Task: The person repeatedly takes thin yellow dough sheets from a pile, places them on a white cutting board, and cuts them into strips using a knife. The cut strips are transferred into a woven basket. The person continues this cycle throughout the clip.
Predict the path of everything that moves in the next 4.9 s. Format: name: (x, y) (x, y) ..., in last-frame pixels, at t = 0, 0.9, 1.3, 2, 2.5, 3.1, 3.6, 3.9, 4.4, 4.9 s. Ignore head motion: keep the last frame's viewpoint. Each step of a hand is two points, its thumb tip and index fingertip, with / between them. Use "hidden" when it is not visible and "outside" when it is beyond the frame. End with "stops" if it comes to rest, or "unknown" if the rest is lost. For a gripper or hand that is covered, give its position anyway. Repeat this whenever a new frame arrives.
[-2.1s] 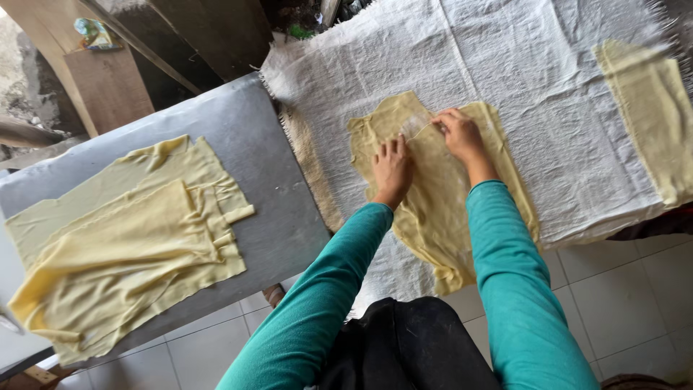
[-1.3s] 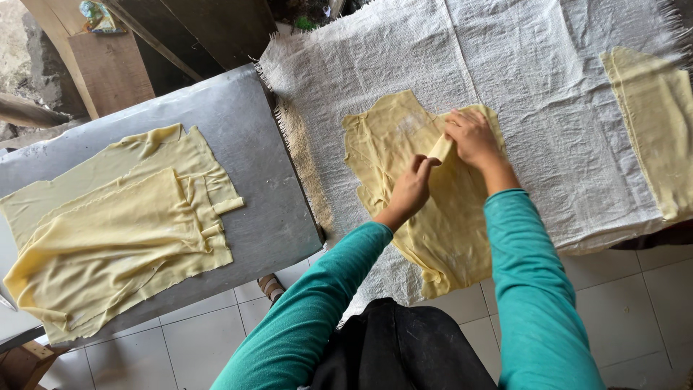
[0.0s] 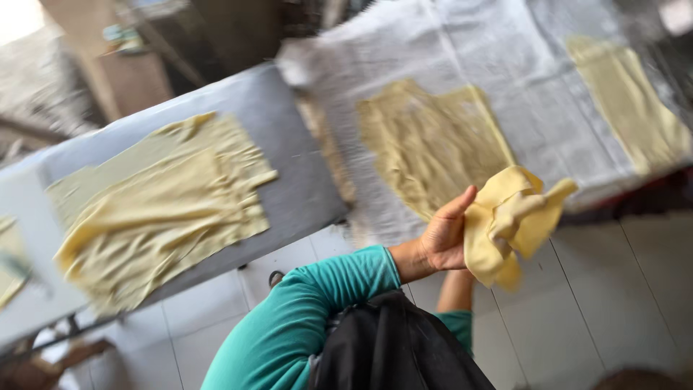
thin yellow dough sheet: (513, 223) (60, 144) (169, 195) (169, 195) (169, 195) (169, 195) (169, 195) hidden hidden hidden
thin yellow dough sheet: (428, 149) (428, 149) (428, 149) (449, 155) (457, 164) (439, 127) (176, 147) (141, 185) (174, 204) (174, 204)
left hand: (470, 187)/(512, 196) outside (64, 185)/(56, 180) (459, 223)/(466, 206) (460, 219)/(469, 212) (423, 92)/(444, 91) (13, 134)/(70, 106) (50, 210)/(76, 200) (68, 241)/(35, 232) (422, 180)/(436, 161)
right hand: (490, 227)/(476, 212) (214, 102)/(187, 98) (280, 166)/(283, 166) (506, 177)/(513, 183) (515, 169)/(522, 167) (478, 140)/(475, 145) (270, 116)/(254, 116) (218, 158)/(222, 148) (278, 181)/(285, 167) (511, 213)/(525, 215)

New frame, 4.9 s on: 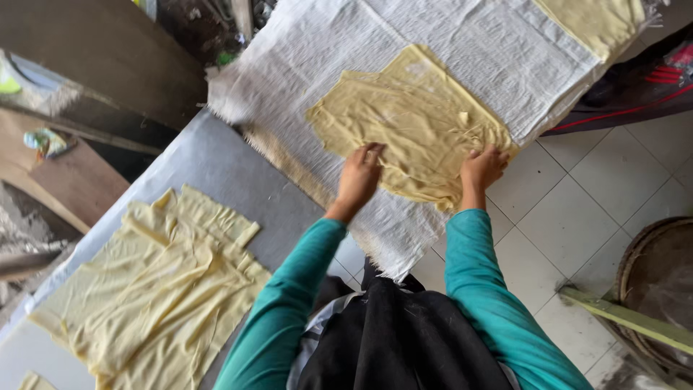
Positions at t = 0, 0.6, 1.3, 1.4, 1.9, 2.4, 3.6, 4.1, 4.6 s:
stack of yellow dough sheets: (407, 130) (419, 136) (425, 127) (427, 128) (429, 146) (437, 153) (256, 243) (157, 345) hidden
left hand: (380, 166)/(383, 145) (444, 201)/(417, 204) (482, 188)/(471, 188) (484, 188)/(478, 187) (459, 207)/(466, 201) (430, 169)/(442, 162) (181, 210)/(174, 195) outside outside
right hand: (471, 152)/(484, 149) (494, 135)/(521, 124) (498, 159)/(501, 149) (496, 158)/(494, 150) (485, 171)/(474, 177) (501, 170)/(486, 167) (376, 268)/(381, 256) outside outside

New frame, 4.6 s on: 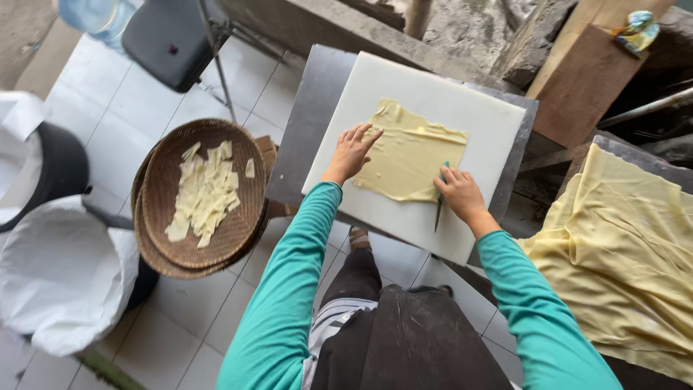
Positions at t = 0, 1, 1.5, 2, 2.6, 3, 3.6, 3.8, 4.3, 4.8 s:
squarish yellow dough sheet: (409, 152) (409, 152) (409, 152) (409, 152) (409, 152) (409, 152) (409, 152) (409, 152) (409, 152) (406, 168)
teal-handled knife: (442, 195) (471, 184) (393, 177) (369, 186) (425, 158) (370, 215) (404, 207) (411, 233) (415, 241) (497, 245)
left hand: (368, 159)/(382, 130) (349, 166)/(371, 127) (353, 186)/(378, 141) (352, 194)/(375, 146) (372, 168)/(377, 134) (384, 144)/(387, 122) (397, 169)/(399, 146) (406, 175)/(408, 149) (424, 179)/(428, 156) (329, 193)/(315, 186)
right hand: (448, 190)/(435, 180) (484, 196)/(464, 180) (406, 188)/(386, 174) (391, 194)/(371, 183) (425, 171)/(428, 156) (364, 237)/(372, 209) (394, 222)/(407, 201) (402, 246)/(415, 228) (406, 257)/(421, 233) (486, 240)/(498, 242)

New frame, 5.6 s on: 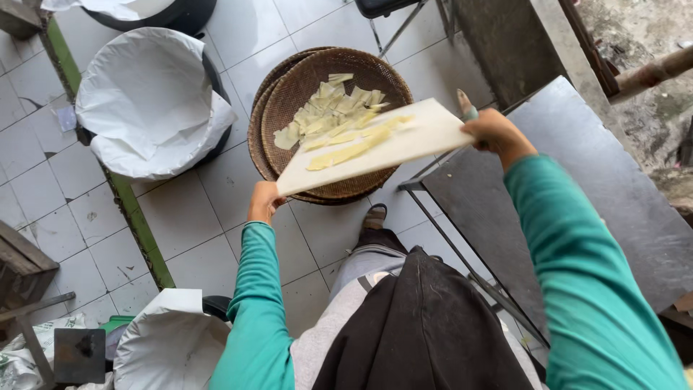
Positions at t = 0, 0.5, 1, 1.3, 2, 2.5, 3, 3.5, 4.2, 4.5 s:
squarish yellow dough sheet: (353, 141) (329, 135) hidden hidden hidden hidden hidden hidden hidden hidden
teal-handled knife: (469, 109) (603, 281) outside outside outside outside outside outside outside outside
white cutting board: (374, 146) (438, 203) (548, 280) (568, 269) stops
left hand: (280, 190)/(286, 198) (310, 225)/(319, 221) (448, 230)/(445, 222) (552, 311)/(569, 303) outside outside outside outside outside outside
right hand: (464, 132)/(470, 140) (556, 276)/(559, 263) (556, 389)/outside outside outside outside outside outside outside outside

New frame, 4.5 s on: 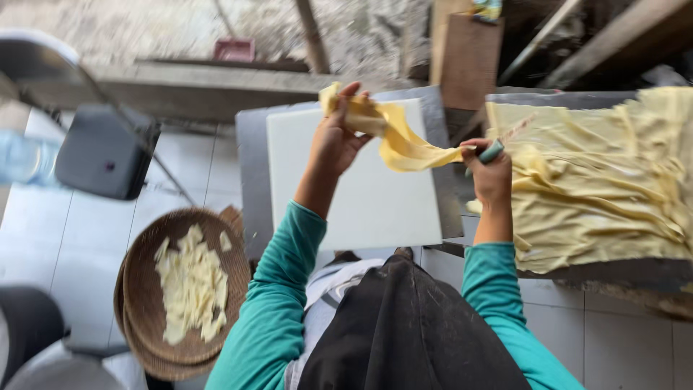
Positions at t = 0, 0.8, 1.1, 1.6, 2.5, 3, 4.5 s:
teal-handled knife: (498, 145) (392, 158) (375, 164) stops
long yellow dough sheet: (392, 132) (341, 192) (346, 197) (344, 172) (336, 158) (328, 160) (347, 196)
left hand: (337, 98)/(355, 87) (310, 185)/(298, 166) (332, 181)/(329, 176) (310, 169)/(307, 167) (295, 164)/(294, 162) (284, 165)/(284, 156) (278, 202)/(261, 194)
right hand: (461, 152)/(463, 145) (396, 168)/(410, 161) (373, 172)/(364, 156) (353, 172)/(355, 167) (346, 171)/(342, 160) (347, 157)/(350, 145) (395, 162)/(407, 155)

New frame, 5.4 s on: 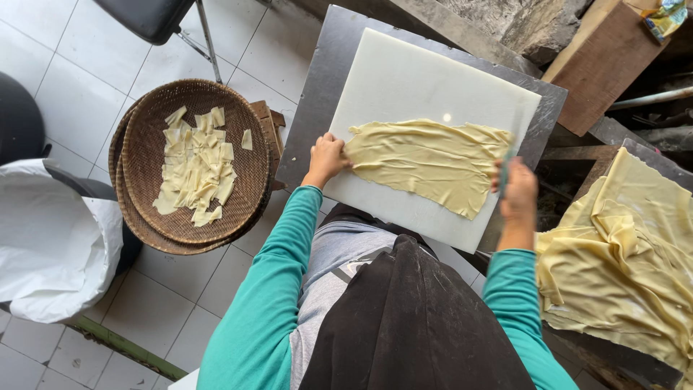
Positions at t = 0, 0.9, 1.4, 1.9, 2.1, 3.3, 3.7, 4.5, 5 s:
teal-handled knife: (506, 165) (355, 185) (374, 149) (409, 143) (524, 171) (416, 136) (450, 226) (492, 164) (495, 251)
left hand: (352, 162)/(341, 147) (336, 137)/(329, 134) (297, 142)/(260, 112) (362, 164)/(365, 123) (367, 167)/(370, 125) (402, 156)/(405, 132) (421, 163)/(420, 136) (466, 177)/(469, 151) (479, 176)/(483, 149)
right hand: (519, 157)/(499, 164) (361, 205)/(359, 184) (387, 161)/(373, 146) (428, 152)/(407, 144) (540, 184)/(518, 168) (410, 149)/(417, 129) (449, 242)/(452, 220) (488, 173)/(492, 156) (485, 267)/(496, 248)

